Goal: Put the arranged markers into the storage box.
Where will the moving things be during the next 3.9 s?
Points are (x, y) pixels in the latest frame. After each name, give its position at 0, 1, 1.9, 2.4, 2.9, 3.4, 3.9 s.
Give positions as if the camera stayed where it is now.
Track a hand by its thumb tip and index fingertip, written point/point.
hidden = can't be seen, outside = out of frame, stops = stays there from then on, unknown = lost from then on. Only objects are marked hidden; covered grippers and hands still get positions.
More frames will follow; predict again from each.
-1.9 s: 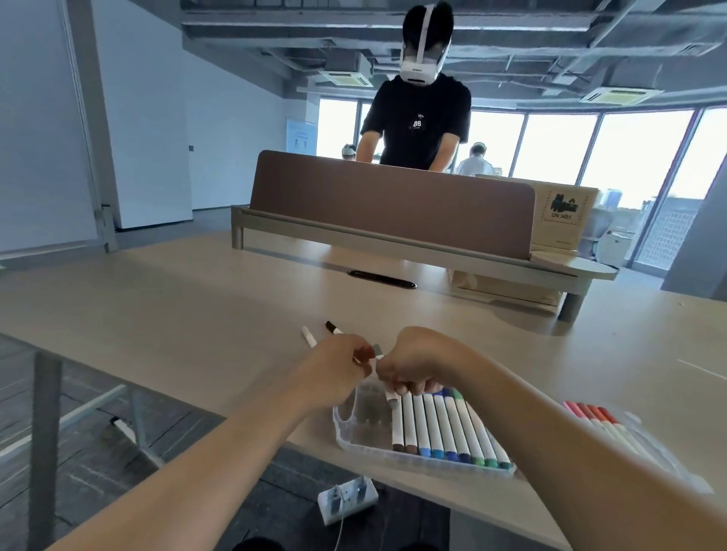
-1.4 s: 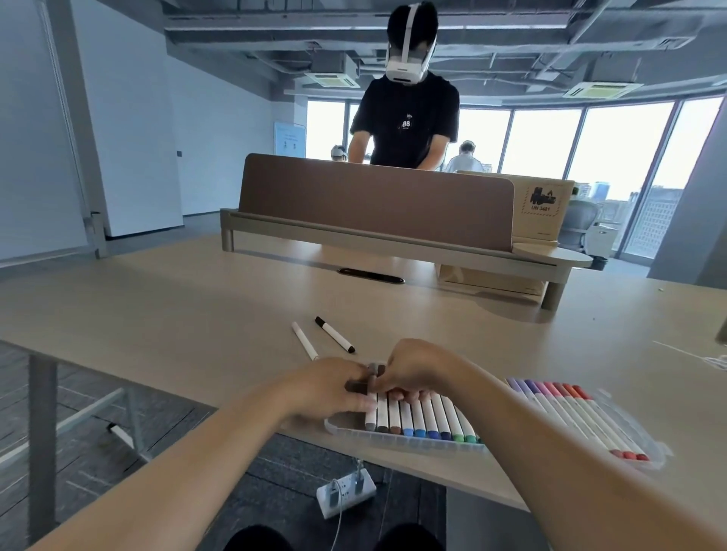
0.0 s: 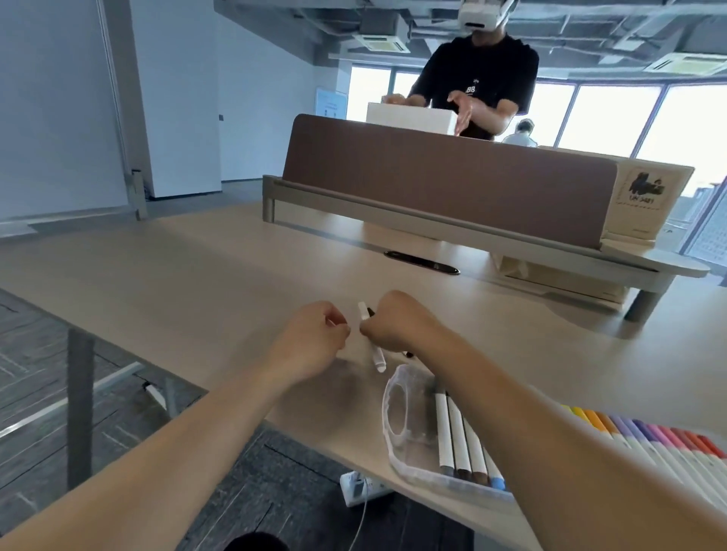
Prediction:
white marker: (371, 337) (430, 435) stops
black-capped marker: (380, 324) (380, 324) (388, 327) (414, 391) (408, 399) (407, 413) (400, 416)
left hand: (344, 323)/(347, 327) (453, 440)/(448, 403) (383, 319)/(387, 333) (407, 358)/(417, 366) (440, 419)/(436, 390) (439, 442)/(440, 385) (429, 416)/(446, 383)
right hand: (365, 325)/(379, 332) (430, 408)/(460, 425) (397, 332)/(401, 331) (423, 390)/(449, 416) (444, 399)/(456, 423) (426, 407)/(451, 428) (452, 412)/(463, 439)

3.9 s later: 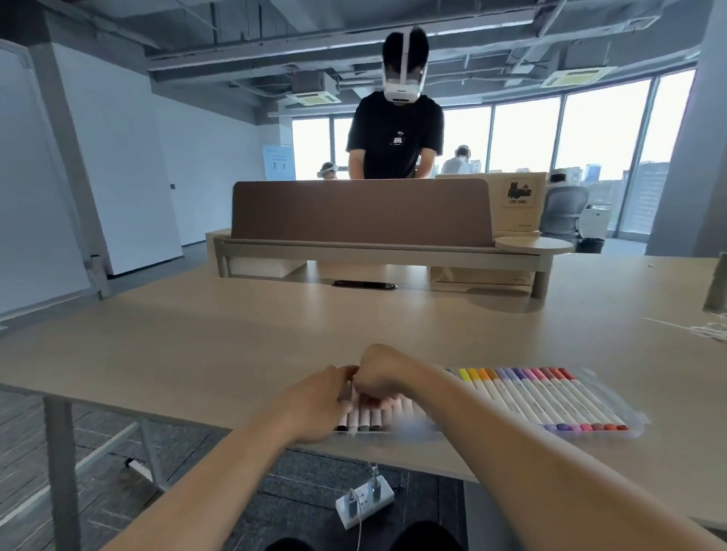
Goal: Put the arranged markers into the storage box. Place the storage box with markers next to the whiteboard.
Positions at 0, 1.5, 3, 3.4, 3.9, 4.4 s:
clear plastic marker storage box: (471, 402) (460, 382) (401, 366) (368, 338) (349, 339) (349, 338)
left hand: (350, 395)/(363, 370) (542, 253)/(527, 290) (350, 283)/(363, 284) (365, 257)/(343, 260) (325, 252)/(319, 265) (310, 279)/(309, 284)
right hand: (367, 389)/(370, 403) (537, 245)/(541, 279) (377, 275)/(392, 264) (386, 262)/(398, 265) (387, 245)/(377, 273) (380, 274)/(383, 281)

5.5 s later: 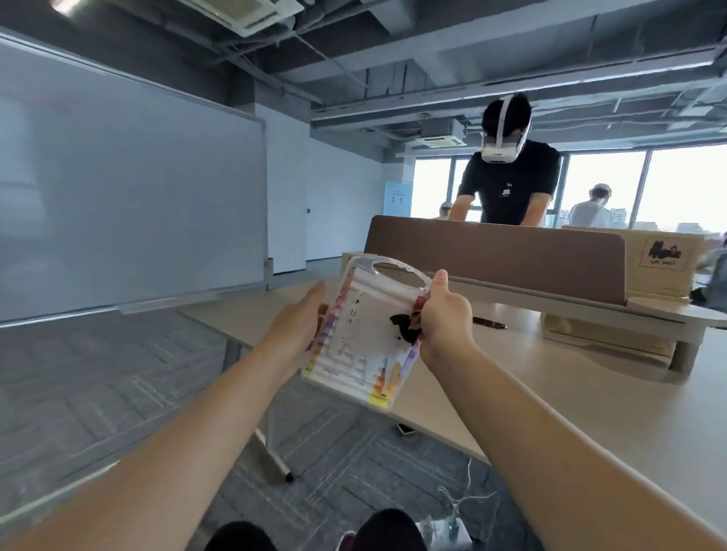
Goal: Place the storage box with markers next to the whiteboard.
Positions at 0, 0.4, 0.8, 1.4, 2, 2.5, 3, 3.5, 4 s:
clear plastic marker storage box: (366, 334) (289, 312) (214, 300) (134, 263) (153, 270) (157, 276) (156, 281) stops
left hand: (321, 280)/(345, 318) (232, 280)/(248, 309) (168, 297)/(183, 317) (105, 275)/(97, 274) (120, 281)/(112, 275) (129, 288)/(118, 288) stops
right hand: (443, 269)/(421, 297) (372, 268)/(346, 284) (297, 283)/(272, 290) (178, 262)/(199, 261) (177, 276)/(200, 271) (182, 282)/(202, 276) (181, 291)/(198, 283) (183, 293)/(194, 286) (185, 294)/(194, 290)

